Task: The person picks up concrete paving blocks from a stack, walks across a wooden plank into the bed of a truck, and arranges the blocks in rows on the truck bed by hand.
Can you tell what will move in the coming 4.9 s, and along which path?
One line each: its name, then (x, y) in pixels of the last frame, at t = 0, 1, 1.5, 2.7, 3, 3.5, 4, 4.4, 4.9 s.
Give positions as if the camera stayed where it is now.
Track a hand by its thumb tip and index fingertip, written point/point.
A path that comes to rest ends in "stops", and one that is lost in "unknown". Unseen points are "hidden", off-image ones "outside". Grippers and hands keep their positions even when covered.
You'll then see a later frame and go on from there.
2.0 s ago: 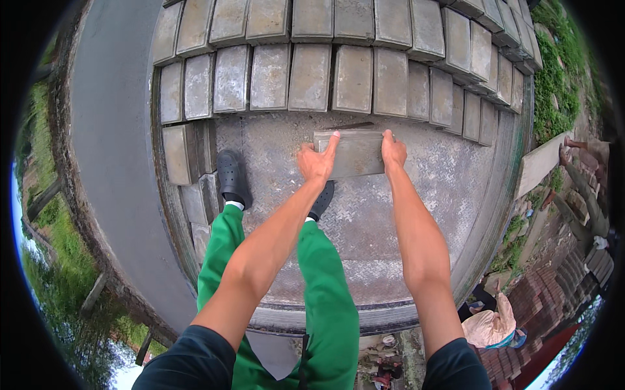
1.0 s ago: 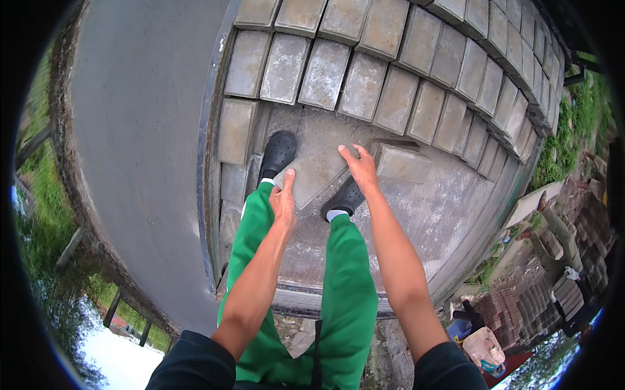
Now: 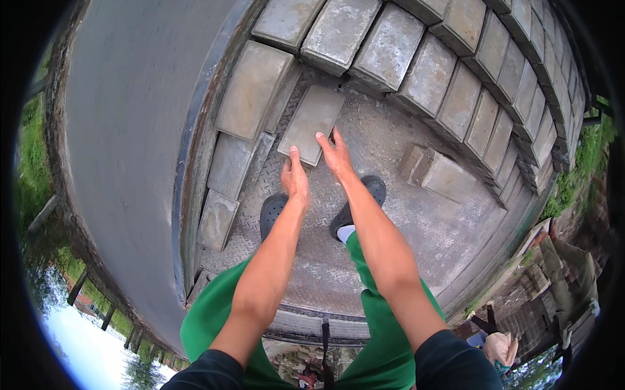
gray concrete paving block: (311, 124) (302, 101) (307, 104) (307, 104) (307, 104) (307, 104) (307, 104) (307, 104) hidden
gray concrete paving block: (451, 179) (451, 179) (451, 179) (450, 183) (446, 187) (427, 175) (432, 175) (358, 156) (304, 120)
left hand: (294, 151)/(289, 162) (294, 123)/(296, 125) (360, 131)/(366, 145) (419, 183)/(443, 146) (413, 184)/(435, 153) (423, 172)/(396, 134) (429, 170)/(396, 156) (341, 150)/(329, 152) (290, 125)/(292, 133)
right hand: (318, 139)/(334, 130) (308, 128)/(324, 109) (386, 149)/(386, 163) (349, 198)/(352, 200) (404, 195)/(400, 196) (458, 165)/(456, 168) (459, 165)/(458, 174) (383, 123)/(399, 120) (318, 96)/(347, 78)

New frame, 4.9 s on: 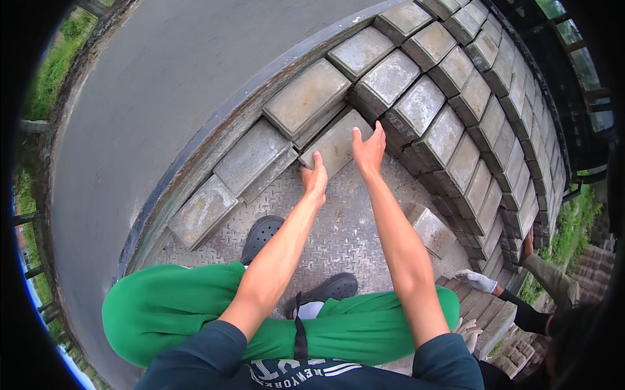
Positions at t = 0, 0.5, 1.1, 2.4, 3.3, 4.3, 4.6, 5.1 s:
gray concrete paving block: (337, 145) (338, 135) stops
left hand: (317, 152)/(310, 167) (314, 146)/(324, 151) (316, 145)/(327, 145) (310, 140)/(311, 151) (432, 317)/(429, 302) (465, 328)/(439, 333) (465, 341)/(439, 332) (454, 340)/(432, 332)
right hand: (356, 130)/(381, 125) (350, 138)/(356, 142) (344, 141)/(352, 149) (369, 155)/(365, 165) (425, 349)/(421, 352) (475, 316)/(494, 314) (469, 320)/(489, 316) (464, 326)/(484, 316)

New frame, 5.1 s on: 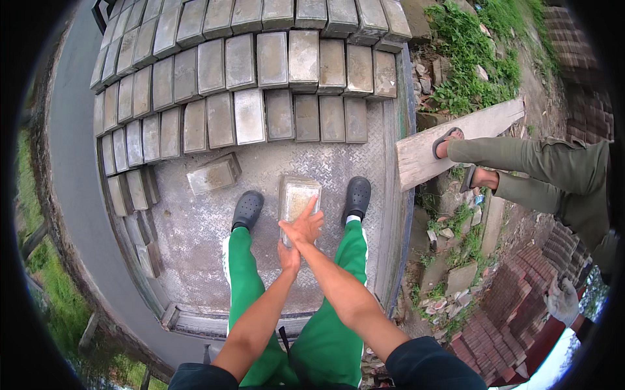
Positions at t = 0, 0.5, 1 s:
whitish paving block with yellow stain: (301, 210) (351, 215) (380, 167)
left hand: (299, 238)/(280, 238) (347, 245)/(316, 249) (335, 190)/(306, 185)
right hand: (281, 226)/(318, 198) (333, 229)/(363, 195) (370, 173)/(396, 147)

